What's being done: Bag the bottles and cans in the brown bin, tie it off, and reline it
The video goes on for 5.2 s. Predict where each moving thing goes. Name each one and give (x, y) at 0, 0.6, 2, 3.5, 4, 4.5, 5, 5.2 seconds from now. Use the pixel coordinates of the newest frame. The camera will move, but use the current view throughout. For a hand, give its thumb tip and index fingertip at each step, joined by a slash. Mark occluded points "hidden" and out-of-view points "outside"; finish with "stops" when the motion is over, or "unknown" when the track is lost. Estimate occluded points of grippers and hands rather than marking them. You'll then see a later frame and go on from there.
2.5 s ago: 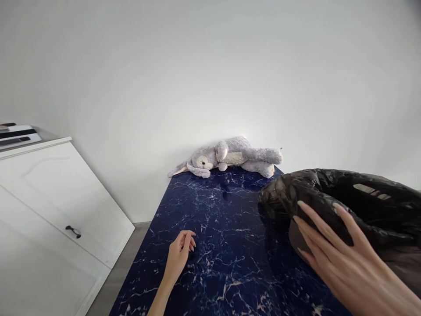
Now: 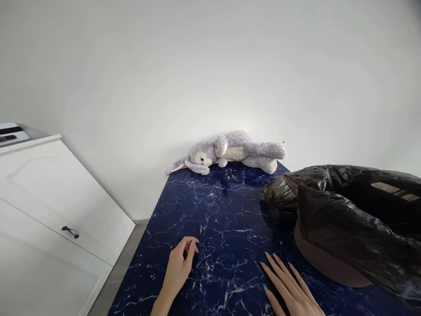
black bag of bottles and cans: (280, 198) (280, 198) (280, 198) (280, 198) (280, 198) (279, 197) (275, 201) (263, 205)
right hand: (265, 291)/(262, 261) (265, 290)/(261, 261) (254, 223)/(257, 210) (255, 225)/(257, 213) (254, 228)/(252, 217) (259, 221)/(262, 206) (252, 225)/(253, 207) (242, 237)/(235, 216)

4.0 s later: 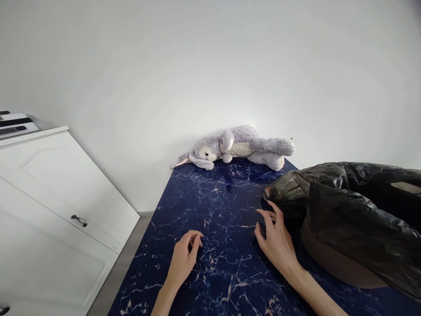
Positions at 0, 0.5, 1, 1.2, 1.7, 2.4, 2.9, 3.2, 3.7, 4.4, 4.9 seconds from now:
black bag of bottles and cans: (286, 195) (287, 194) (283, 197) (270, 200) (261, 201) (244, 199) (236, 199) (235, 198) (234, 204) (230, 207) (226, 212)
left hand: (201, 237)/(204, 239) (202, 236)/(204, 239) (201, 236)/(204, 239) (201, 236)/(204, 238) (201, 236)/(204, 239) (202, 236)/(205, 239) (202, 236)/(204, 239) (202, 236)/(204, 239) (202, 236)/(204, 239) (209, 246)/(214, 243) (211, 250)/(215, 240)
right hand: (258, 224)/(257, 213) (264, 217)/(268, 202) (257, 221)/(258, 202) (246, 232)/(240, 211) (272, 211)/(277, 198) (264, 214)/(265, 203) (269, 217)/(265, 212) (263, 216)/(257, 214) (257, 222)/(253, 215) (240, 236)/(243, 237) (234, 258)/(233, 259)

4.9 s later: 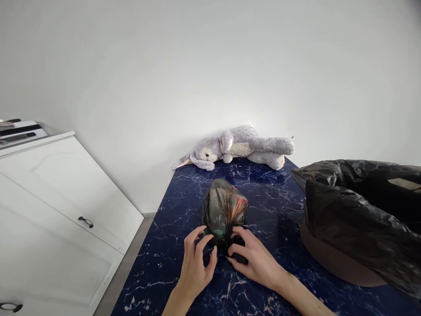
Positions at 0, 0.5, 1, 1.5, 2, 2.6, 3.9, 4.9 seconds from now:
black bag of bottles and cans: (225, 212) (222, 217) (222, 220) (223, 221) (221, 227) (213, 236) (216, 239) (210, 239)
left hand: (210, 248)/(214, 238) (207, 243)/(212, 238) (197, 237)/(199, 236) (206, 243)/(210, 236) (197, 236)/(202, 233) (181, 230)/(184, 226) (200, 277)/(206, 251) (182, 251)/(183, 235)
right hand: (233, 256)/(232, 257) (228, 262)/(228, 264) (230, 258)/(230, 261) (224, 275)/(218, 260) (224, 286)/(220, 287) (227, 297)/(243, 301) (224, 276)/(232, 283) (224, 272)/(232, 284)

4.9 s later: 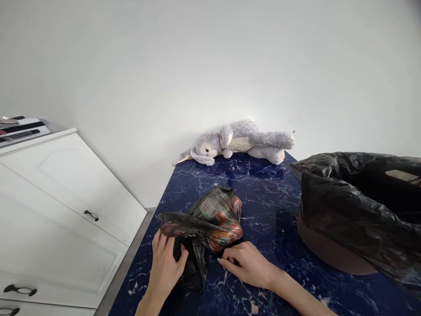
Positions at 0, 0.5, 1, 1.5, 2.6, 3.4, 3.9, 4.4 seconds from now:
black bag of bottles and cans: (207, 230) (209, 226) (205, 225) (203, 235) (203, 237) stops
clear bottle with teal cap: hidden hidden (180, 228) (127, 232) (139, 223) stops
left hand: (181, 242)/(181, 226) (188, 231)/(193, 221) (166, 228)/(168, 217) (113, 215)/(108, 214) (132, 249)/(130, 249) (204, 248)/(207, 240) (216, 241)/(219, 226) (225, 244)/(224, 221)
right hand: (219, 260)/(228, 271) (218, 260)/(228, 271) (218, 260)/(227, 271) (218, 260)/(226, 272) (220, 260)/(227, 273) (222, 260)/(232, 272) (224, 260)/(234, 272) (226, 260)/(238, 270)

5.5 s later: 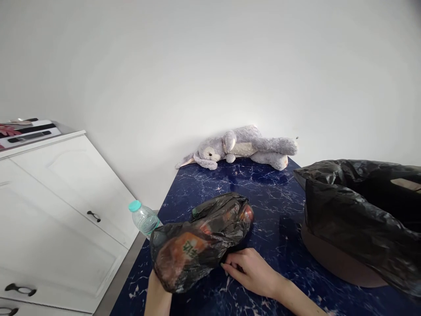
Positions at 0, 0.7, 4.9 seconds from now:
black bag of bottles and cans: (203, 241) (204, 245) (244, 256)
orange soda can: (186, 248) hidden (164, 248)
right hand: (223, 265)/(230, 277) (224, 265)/(240, 282) (270, 220)/(270, 222)

